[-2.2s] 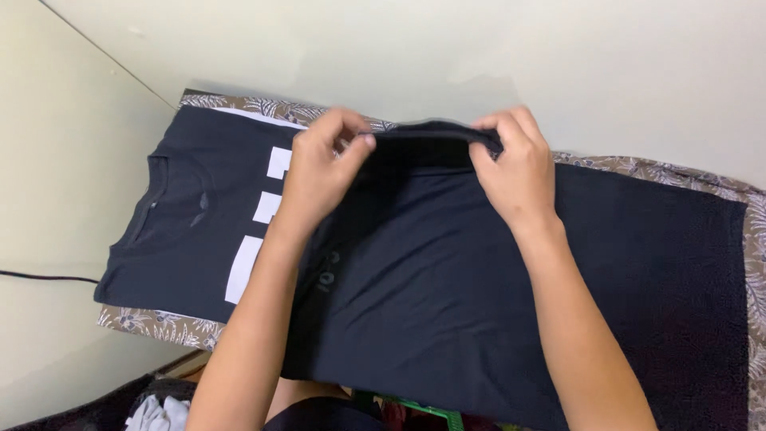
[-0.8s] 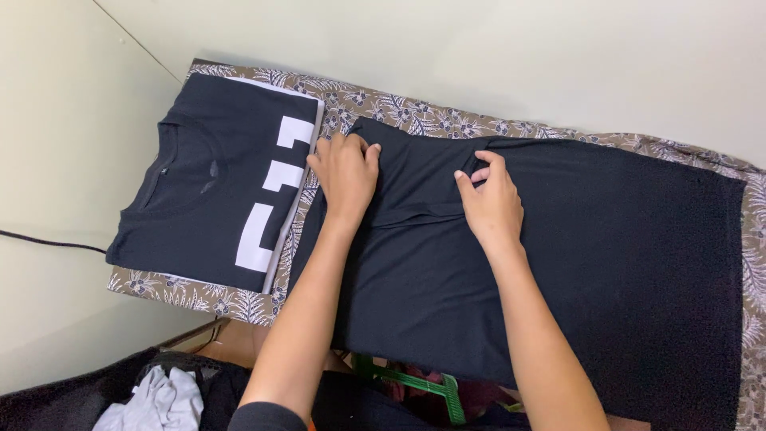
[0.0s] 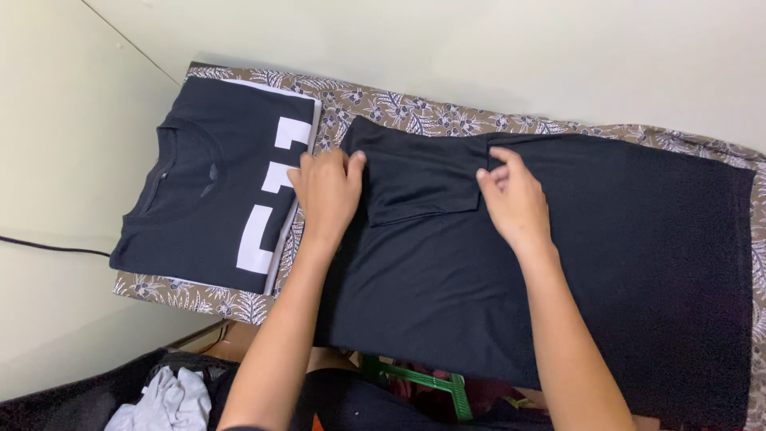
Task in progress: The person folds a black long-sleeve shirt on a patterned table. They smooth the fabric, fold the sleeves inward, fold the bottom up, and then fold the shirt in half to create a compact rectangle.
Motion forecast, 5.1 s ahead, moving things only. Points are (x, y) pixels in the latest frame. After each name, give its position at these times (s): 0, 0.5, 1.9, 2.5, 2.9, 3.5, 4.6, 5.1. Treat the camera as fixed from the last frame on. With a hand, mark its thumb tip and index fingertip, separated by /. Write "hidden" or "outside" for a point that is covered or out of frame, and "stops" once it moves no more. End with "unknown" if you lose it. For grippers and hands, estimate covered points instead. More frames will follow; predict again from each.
black shirt with small grey print: (519, 260) (522, 266) (520, 275) (526, 263) (522, 269) (521, 288) (508, 270) (516, 271)
left hand: (364, 158)/(349, 175) (381, 208)/(371, 205) (356, 165)/(341, 175) (433, 265)/(422, 238) (360, 253)/(342, 223) (356, 237)/(345, 225) (479, 171)/(476, 173) (499, 183)/(496, 181)
right hand: (482, 177)/(492, 156) (472, 213)/(461, 201) (426, 221)/(409, 218) (513, 175)/(519, 170) (456, 271)/(454, 241) (467, 259)/(461, 246) (531, 173)/(531, 165) (600, 190)/(603, 178)

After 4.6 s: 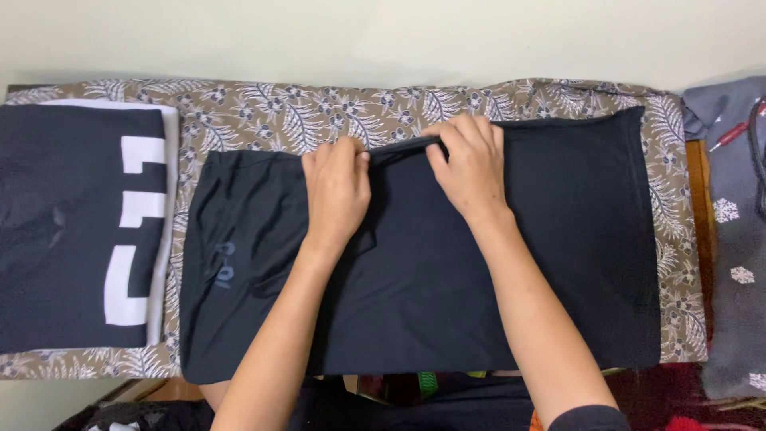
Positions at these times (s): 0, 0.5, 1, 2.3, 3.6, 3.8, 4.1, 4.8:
black shirt with small grey print: (425, 251) (434, 250) (428, 249) (440, 248) (421, 265) (431, 262) (426, 261) (430, 274)
left hand: (368, 154)/(365, 158) (395, 162)/(389, 162) (434, 162)/(428, 156) (498, 161)/(492, 161) (374, 202)/(378, 186) (354, 203)/(342, 175) (331, 221)/(336, 207) (271, 251)/(247, 250)
right hand: (430, 144)/(426, 136) (502, 146)/(500, 134) (552, 123)/(555, 111) (640, 172)/(634, 168) (625, 171)/(651, 150) (495, 208)/(495, 193) (459, 200)/(459, 193) (359, 253)/(355, 241)

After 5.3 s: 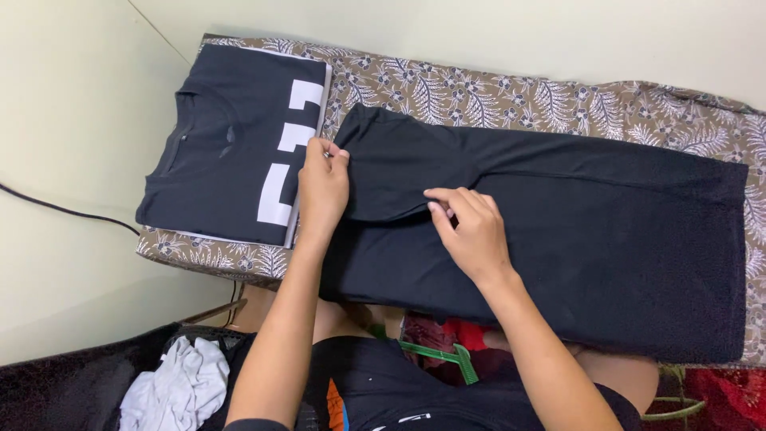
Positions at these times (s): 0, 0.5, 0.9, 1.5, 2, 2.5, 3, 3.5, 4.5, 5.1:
black shirt with small grey print: (517, 233) (509, 228) (505, 227) (502, 214) (506, 222) (515, 228) (509, 222) (515, 233) (509, 234) (504, 225)
left hand: (341, 157)/(337, 157) (338, 168)/(331, 177) (355, 138)/(343, 139) (357, 138)/(358, 106) (340, 145)/(342, 111) (342, 151)/(350, 124) (343, 169)/(324, 171) (348, 212)/(333, 205) (360, 177)/(356, 169) (350, 125)/(347, 112)
right hand: (432, 204)/(426, 196) (428, 207)/(421, 203) (440, 142)/(443, 120) (381, 231)/(379, 205) (365, 239)/(365, 212) (359, 239)/(355, 232) (428, 236)/(419, 213) (453, 230)/(452, 220) (455, 205)/(445, 199) (441, 140)/(437, 133)

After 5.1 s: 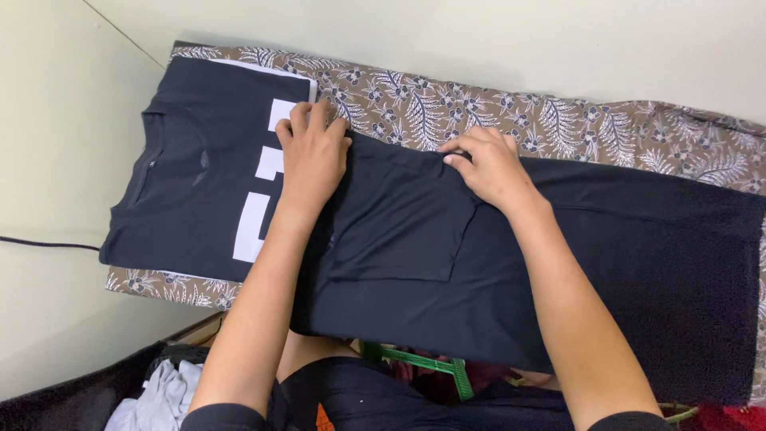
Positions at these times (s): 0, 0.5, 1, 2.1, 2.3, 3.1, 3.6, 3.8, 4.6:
black shirt with small grey print: (515, 261) (513, 257) (511, 258) (514, 257) (510, 254) (502, 258) (535, 260) (523, 257) (511, 251)
left hand: (347, 144)/(344, 131) (350, 146)/(342, 114) (380, 181)/(354, 140) (479, 187)/(485, 168) (476, 178)/(487, 149) (611, 212)/(630, 195) (611, 231)/(637, 195) (600, 230)/(623, 211) (524, 187)/(532, 143)
right hand: (448, 161)/(443, 153) (452, 155)/(464, 131) (445, 203)/(464, 162) (555, 205)/(557, 202) (553, 207)/(557, 205) (740, 244)/(743, 240) (732, 224)/(764, 200) (703, 223)/(750, 197) (541, 187)/(554, 153)

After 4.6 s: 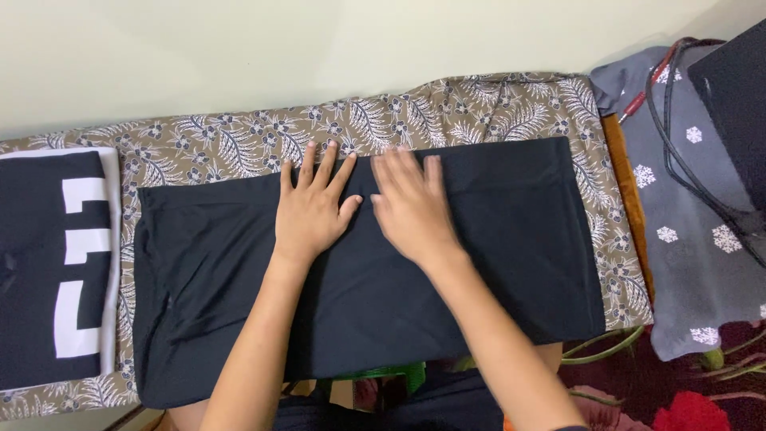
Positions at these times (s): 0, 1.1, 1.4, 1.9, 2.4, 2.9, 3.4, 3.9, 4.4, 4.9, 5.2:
left hand: (360, 198)/(353, 155) (247, 184)/(258, 174) (240, 184)/(231, 176) (248, 181)/(238, 182) (288, 188)/(271, 171) (302, 179)/(289, 169) (331, 188)/(326, 163) (345, 199)/(328, 152) (399, 211)/(393, 157) (438, 199)/(426, 153) (438, 196)/(430, 151)
right hand: (375, 193)/(374, 159) (491, 182)/(493, 157) (335, 181)/(333, 172) (314, 164)/(321, 161) (352, 164)/(353, 153) (360, 159)/(360, 146) (362, 188)/(358, 162) (438, 190)/(451, 149) (532, 188)/(540, 165) (539, 186)/(573, 149) (554, 147)/(558, 132)

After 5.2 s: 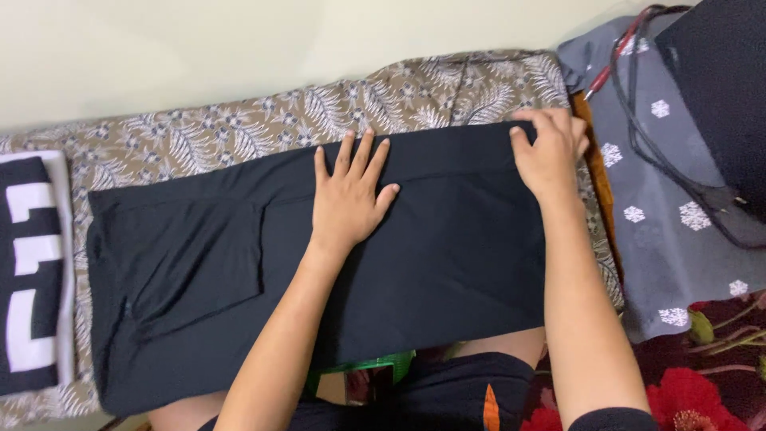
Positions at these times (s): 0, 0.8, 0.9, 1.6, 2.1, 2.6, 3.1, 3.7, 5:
left hand: (398, 184)/(388, 139) (398, 186)/(389, 142) (399, 185)/(388, 141) (404, 184)/(396, 139) (396, 185)/(386, 141) (251, 215)/(237, 182) (191, 223)/(155, 191) (169, 224)/(114, 195) (144, 290)/(132, 303)
right hand: (513, 128)/(515, 113) (525, 144)/(536, 132) (521, 170)/(530, 147) (500, 163)/(496, 134) (482, 149)/(508, 115) (333, 208)/(317, 184) (253, 215)/(263, 166) (256, 211)/(258, 163) (261, 291)/(260, 285)

